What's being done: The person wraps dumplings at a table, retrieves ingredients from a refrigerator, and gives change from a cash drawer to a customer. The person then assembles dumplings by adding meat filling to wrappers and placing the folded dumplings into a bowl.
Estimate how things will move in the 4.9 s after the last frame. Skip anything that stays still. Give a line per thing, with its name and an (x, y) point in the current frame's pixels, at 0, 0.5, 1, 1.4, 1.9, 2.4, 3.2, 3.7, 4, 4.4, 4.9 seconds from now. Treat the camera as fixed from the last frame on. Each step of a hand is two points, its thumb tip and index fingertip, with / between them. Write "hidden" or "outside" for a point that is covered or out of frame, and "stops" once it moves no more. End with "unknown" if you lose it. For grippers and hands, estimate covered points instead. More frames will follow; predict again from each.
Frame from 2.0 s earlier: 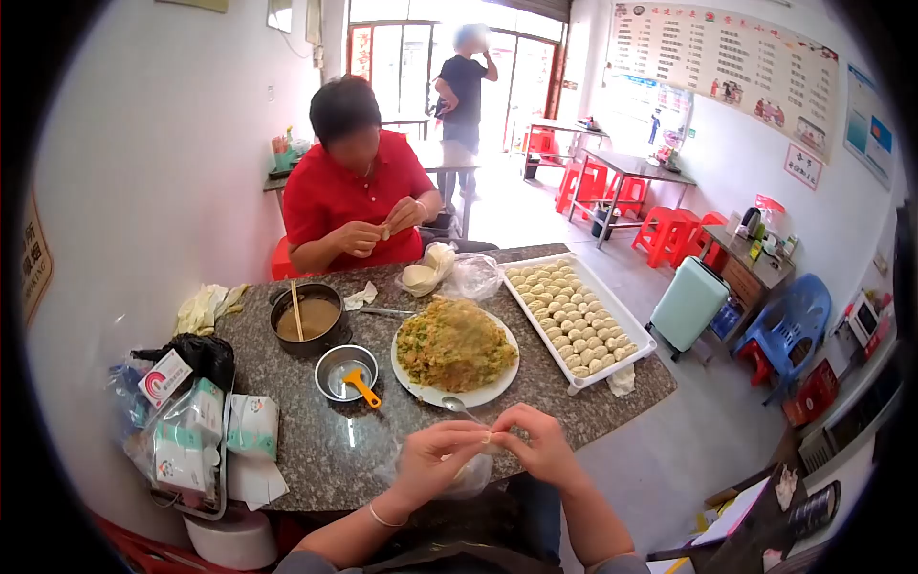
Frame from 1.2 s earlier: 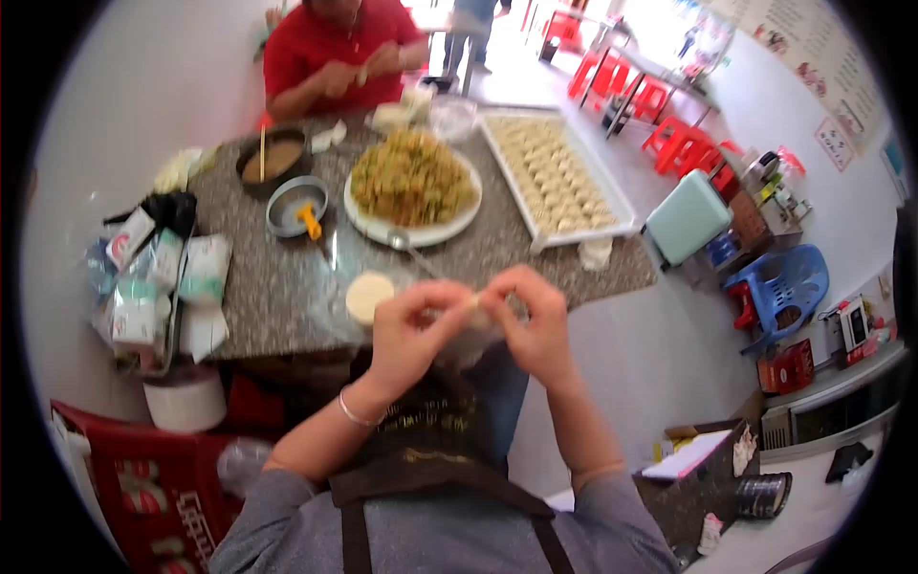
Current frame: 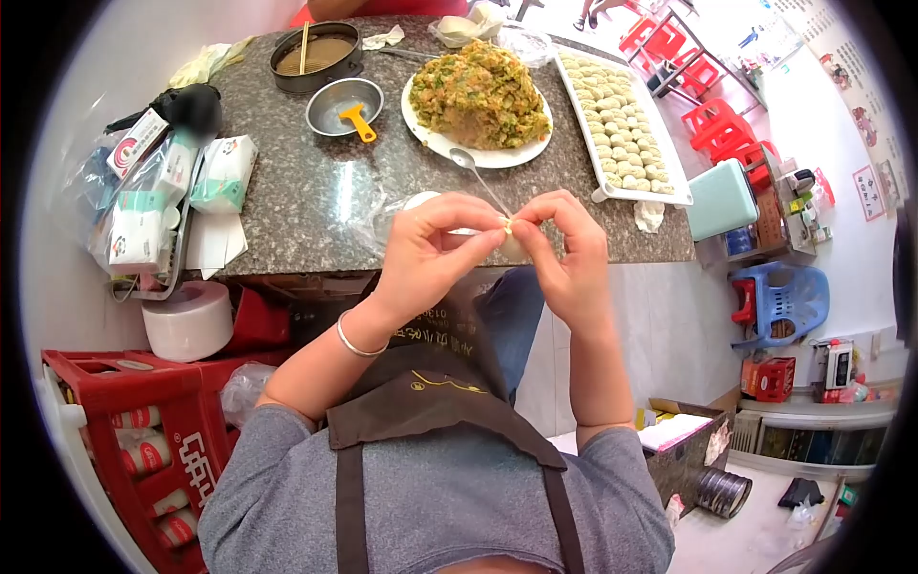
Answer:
pleated dumpling: (509, 238) (527, 244) (557, 256) (594, 261) (616, 234) (704, 171) (700, 170) hidden hidden hidden hidden
left hand: (497, 236)/(503, 226) (515, 235)/(519, 229) (550, 256)/(557, 241) (582, 247)/(594, 241) (609, 218)/(597, 200) (618, 135)/(603, 136) outside (798, 147)/(787, 147) (849, 263)/(842, 264) (848, 281)/(841, 281) (848, 341)/(844, 342)
right hand: (522, 229)/(526, 222) (541, 229)/(544, 226) (573, 245)/(574, 243) (618, 247)/(615, 246) (620, 245)/(625, 214) (706, 167)/(706, 168) (709, 172)/(705, 173) (732, 332)/(728, 330) (768, 402)/(764, 404) (763, 399)/(758, 401) unknown

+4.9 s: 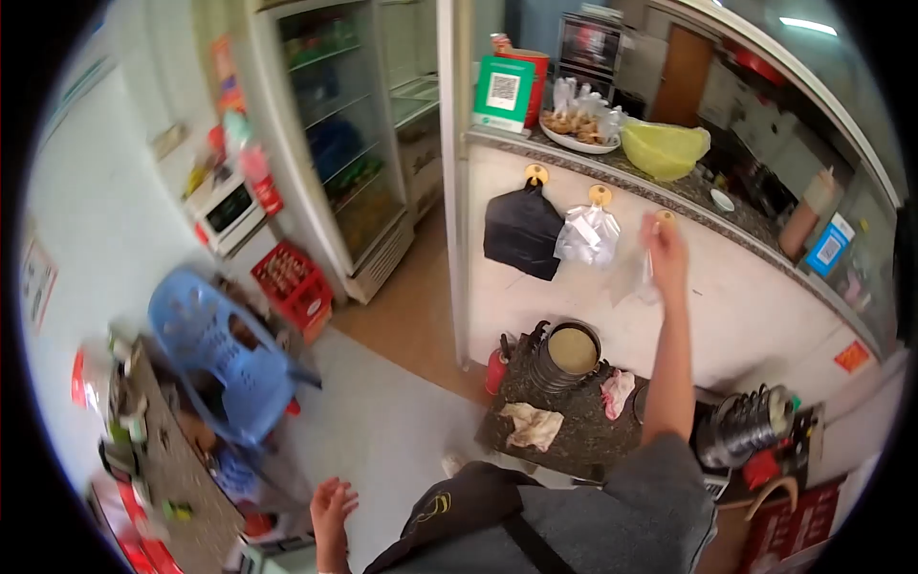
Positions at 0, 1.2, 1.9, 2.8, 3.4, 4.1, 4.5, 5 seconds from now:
yellow plastic-lined bowl: (663, 149) hidden (474, 186) (390, 115) (391, 121) (392, 116) (384, 123) (388, 127)
sliding glass freezer lid: hidden (399, 97) (399, 97) (399, 97) (384, 109) (393, 109) stops
left hand: (341, 491)/(337, 481) (382, 149)/(386, 151) (425, 100)/(427, 103) (395, 105)/(387, 113) (396, 107)/(392, 115) (396, 106)/(392, 117) (390, 113)/(386, 120) (403, 114)/(400, 121)
right hand: (648, 229)/(647, 219) (465, 299)/(470, 304) (472, 178)/(473, 181) (384, 104)/(380, 105) (375, 120)/(376, 122) (388, 117)/(382, 117) (380, 112)/(379, 122) (385, 117)/(383, 122)

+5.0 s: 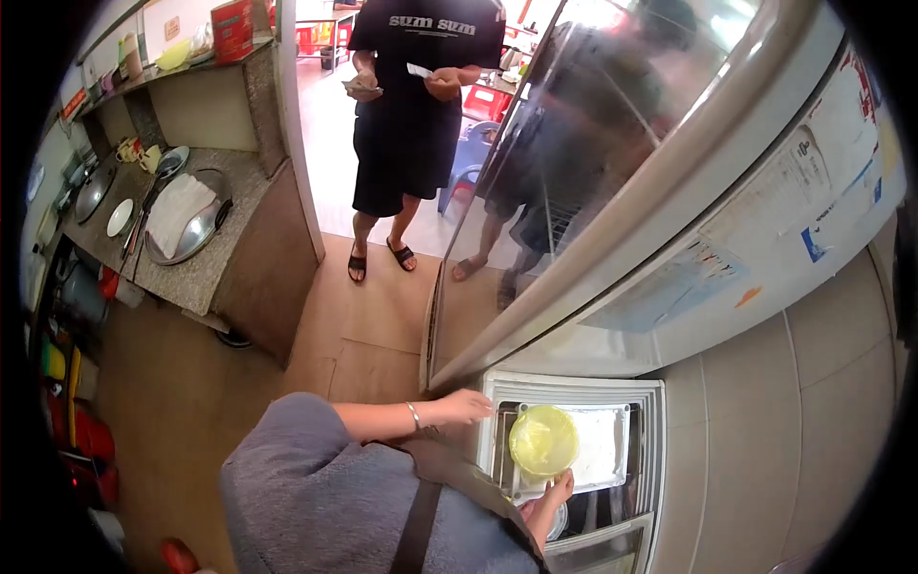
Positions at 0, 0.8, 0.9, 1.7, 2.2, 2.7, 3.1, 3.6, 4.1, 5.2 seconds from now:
blue banknote: (420, 70) (365, 239) (364, 244) (268, 400) outside hidden hidden hidden hidden outside
left hand: (489, 413)/(492, 407) (336, 260)/(343, 257) (330, 262)/(333, 269) (272, 387)/(265, 397) outside unknown
right hand: (569, 472)/(568, 469) (547, 497)/(548, 489) (534, 510)/(537, 503) (284, 420)/(291, 420) outside unknown

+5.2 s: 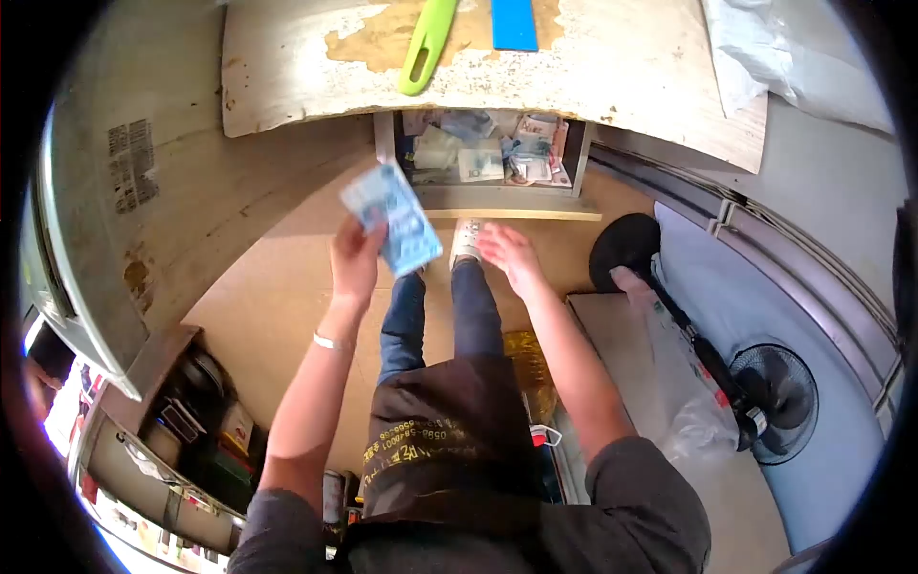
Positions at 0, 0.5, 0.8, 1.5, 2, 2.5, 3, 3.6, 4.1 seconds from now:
blue banknote: (392, 218) (470, 127) (456, 137) stops
green banknotes: (480, 161) (480, 161) (435, 181) (388, 238) (391, 235) (412, 258) (398, 254) (371, 255) (410, 242)
left hand: (385, 227)/(384, 217) (395, 157)/(387, 140) (414, 179)/(411, 158) (362, 218)/(364, 223) (375, 236)/(370, 220) (392, 243)/(408, 242) (388, 251)/(393, 251) (361, 253)/(363, 241) (396, 249)/(369, 220)
right hand: (498, 224)/(488, 222) (461, 143)/(465, 133) (458, 168)/(456, 172) (437, 171)/(440, 166) (435, 186)/(446, 184) (407, 282)/(419, 265) (421, 185)/(421, 176) (495, 129)/(496, 130) (420, 204)/(425, 205)

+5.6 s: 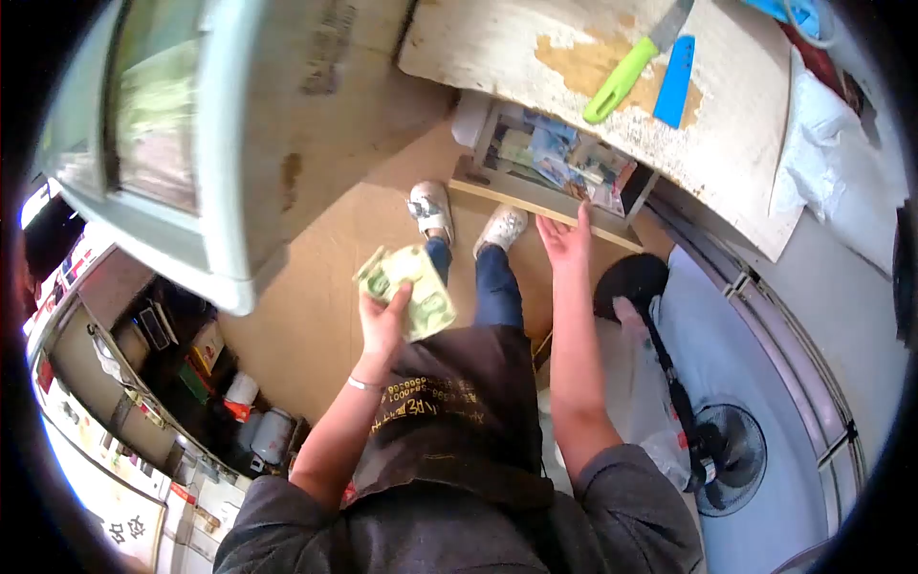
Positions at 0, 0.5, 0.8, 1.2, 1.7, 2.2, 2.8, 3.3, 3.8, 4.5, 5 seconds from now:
green banknotes: (407, 290) (197, 384) (98, 377) (72, 373) (61, 363) hidden hidden hidden hidden hidden hidden
left hand: (406, 285)/(387, 265) (195, 379)/(187, 370) (94, 381)/(92, 379) (68, 380)/(70, 383) (58, 372)/(63, 377) (51, 354)/(58, 355) (52, 262)/(57, 253) unknown
right hand: (584, 208)/(565, 207) (621, 179)/(616, 163) (516, 299)/(526, 300) (267, 302)/(273, 295) (147, 215)/(153, 213) (84, 251)/(91, 249) unknown

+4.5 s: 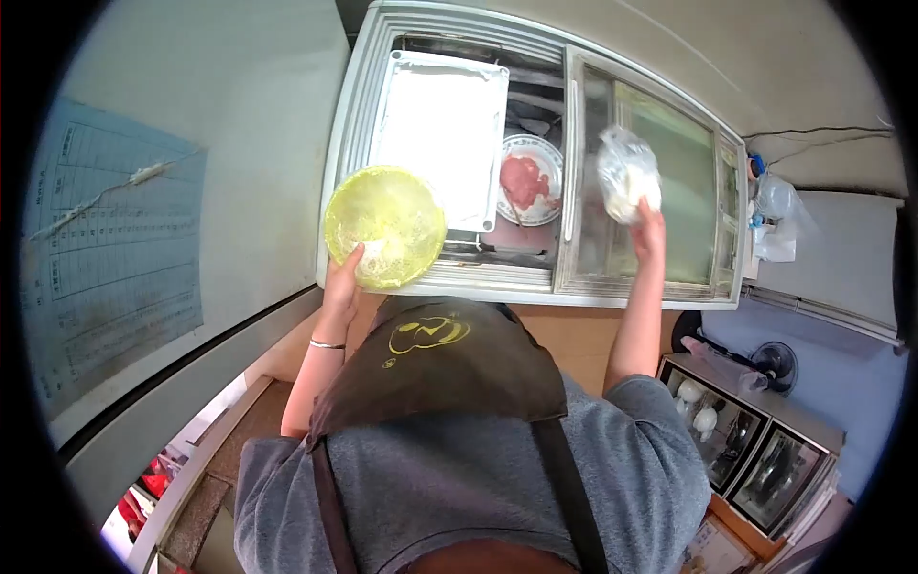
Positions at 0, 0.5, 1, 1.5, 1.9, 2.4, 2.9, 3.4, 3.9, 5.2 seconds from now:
yellow plastic-lined bowl: (384, 227) (623, 202) (654, 182) stops
sliding glass freezer lid: (645, 179) (645, 179) (645, 179) (645, 179) (631, 181) (620, 180) (580, 161) (506, 150) (529, 159) (529, 159)
clear bag of wrappers: (628, 175) (677, 242) (678, 249) (679, 248) (679, 248) (679, 248) (679, 248) (679, 248) (679, 248) (543, 226)
plate of meat filling with spatula: (526, 181) (526, 181) (526, 181) (528, 178) (544, 164) (491, 146) (455, 156) (482, 132) (603, 137) (595, 122)
left hand: (362, 245)/(359, 233) (601, 208)/(596, 196) (518, 197)/(515, 197) (507, 191)/(505, 196) (528, 186)/(527, 180) (459, 183)/(458, 173) (421, 230)/(414, 205) (423, 191)/(426, 170) (577, 164)/(578, 153) (574, 232)/(565, 198)
right hand: (639, 198)/(636, 193) (683, 256)/(688, 254) (691, 254)/(693, 252) (691, 253)/(691, 250) (713, 256)/(710, 255) (720, 253)/(715, 261) (695, 250)/(689, 262) (636, 242)/(632, 249) (650, 190)/(632, 179) (575, 190)/(573, 172)

